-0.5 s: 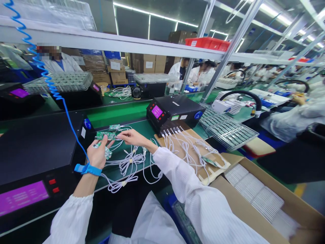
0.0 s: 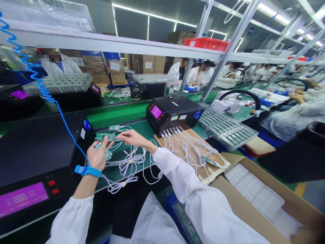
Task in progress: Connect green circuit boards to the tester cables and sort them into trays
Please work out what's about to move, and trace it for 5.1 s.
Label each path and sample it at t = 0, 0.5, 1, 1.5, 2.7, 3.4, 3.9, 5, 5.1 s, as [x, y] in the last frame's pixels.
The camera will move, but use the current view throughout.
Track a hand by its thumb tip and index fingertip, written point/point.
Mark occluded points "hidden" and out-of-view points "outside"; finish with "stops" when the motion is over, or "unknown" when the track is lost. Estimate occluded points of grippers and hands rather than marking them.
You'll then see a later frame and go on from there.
green circuit board: [106, 136] [104, 136] [104, 137] [104, 138] [109, 138] [109, 140] [110, 138] [113, 144] [113, 144]
green circuit board: [108, 155] [108, 154] [108, 155] [107, 158] [96, 153] [101, 155] hidden hidden hidden
white tester cable: [129, 160] [129, 160] [129, 160] [129, 160] [130, 138] [126, 142] [127, 141] [128, 145] [128, 145]
left hand: [108, 136]/[107, 138] [107, 135]/[106, 137] [110, 135]/[107, 138] [106, 136]/[106, 144] [107, 140]/[105, 142] [109, 145]/[110, 143] [111, 145]/[111, 142] [111, 149]/[109, 146] [112, 149]/[109, 146]
right hand: [116, 137]/[117, 141] [116, 136]/[116, 140] [116, 138]/[118, 142] [116, 142]/[114, 138] [114, 143]/[111, 141] [111, 146]/[106, 146] [112, 144]/[108, 144] [129, 152]/[132, 149] [131, 152]/[131, 151]

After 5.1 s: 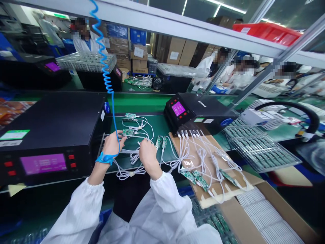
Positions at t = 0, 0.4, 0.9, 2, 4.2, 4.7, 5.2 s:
green circuit board: hidden hidden [114, 135] [116, 144] hidden hidden [120, 150]
white tester cable: [131, 173] [131, 173] [130, 171] [130, 174] [144, 155] [137, 162] [130, 170]
left hand: [126, 137]/[124, 133] [127, 131]/[126, 129] [104, 121]/[119, 125] [105, 128]/[111, 141] unknown
right hand: [144, 144]/[144, 143] [137, 148]/[135, 146] [132, 149]/[131, 148] [129, 153]/[127, 153] [115, 155]/[113, 155] unknown

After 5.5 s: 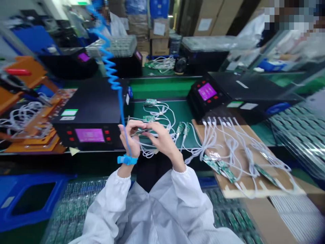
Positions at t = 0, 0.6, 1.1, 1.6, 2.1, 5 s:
green circuit board: [141, 131] [151, 126] [152, 127] [145, 127] stops
clear plastic tray: [76, 207] [76, 207] [76, 207] [74, 233] outside outside
left hand: [120, 125]/[143, 129] [126, 145]/[109, 132] [128, 146]/[117, 133] [72, 164]/[87, 160] outside unknown
right hand: [145, 132]/[143, 129] [149, 126]/[149, 125] [148, 127]/[149, 124] unknown

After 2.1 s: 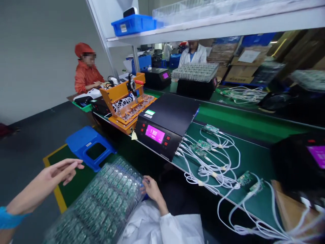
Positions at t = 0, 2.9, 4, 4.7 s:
clear plastic tray: [99, 203] outside hidden hidden

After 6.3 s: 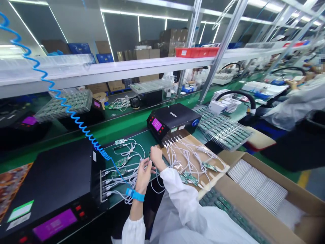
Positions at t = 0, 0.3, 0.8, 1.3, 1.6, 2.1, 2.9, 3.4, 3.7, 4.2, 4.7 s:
green circuit board: [149, 157] [149, 154] [151, 152] [135, 144] [143, 158] [164, 171] [177, 171] [176, 172] [176, 173] [175, 176] [176, 177]
green circuit board: [185, 178] [185, 178] [185, 178] [185, 178] [185, 178] [186, 176] [188, 172] [183, 171] [184, 172] stops
white tester cable: [155, 190] [155, 187] [159, 186] [159, 185] [158, 186] [160, 184] stops
left hand: [152, 160]/[149, 159] [150, 151]/[148, 151] [147, 144]/[151, 145] [131, 139]/[135, 137] [143, 148]/[146, 150] [174, 171]/[171, 166] [183, 167]/[182, 166] [178, 167]/[177, 166] [177, 167]/[176, 167] [174, 171]/[172, 171] [174, 170]/[173, 171]
right hand: [153, 151]/[151, 152] [152, 150]/[151, 151] [154, 155]/[153, 156] [151, 159]/[149, 161] [150, 159]/[147, 158] [176, 177]/[175, 174] [189, 164]/[187, 171] [186, 180]/[186, 180] [188, 179]/[188, 183] [186, 180]/[187, 184] [187, 181]/[190, 186]

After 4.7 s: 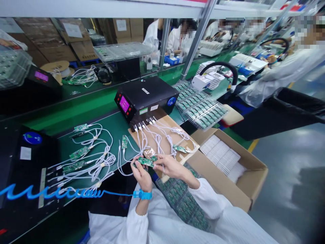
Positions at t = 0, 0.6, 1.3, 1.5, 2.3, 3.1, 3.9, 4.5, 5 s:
green circuit board: [145, 162] [146, 160] [129, 158] [136, 161] [144, 162] [149, 156] [160, 153] [156, 150] [155, 151]
green circuit board: [153, 159] [154, 158] [160, 154] [156, 157] hidden hidden hidden hidden hidden
green circuit board: hidden hidden hidden hidden [156, 161] [164, 159] [164, 156] hidden hidden
left hand: [137, 159]/[139, 159] [137, 159]/[139, 157] [120, 160]/[122, 158] [124, 156]/[128, 154] [151, 158]/[150, 158] [155, 152]/[154, 150] [162, 148]/[164, 150] [153, 144]/[155, 143] [147, 145]/[153, 146]
right hand: [153, 167]/[156, 171] [153, 167]/[158, 170] [157, 163]/[159, 165] [156, 168]/[155, 165] [160, 157]/[153, 144] [164, 154]/[160, 150] [174, 146]/[170, 155] [166, 160]/[165, 162] [164, 163]/[163, 161]

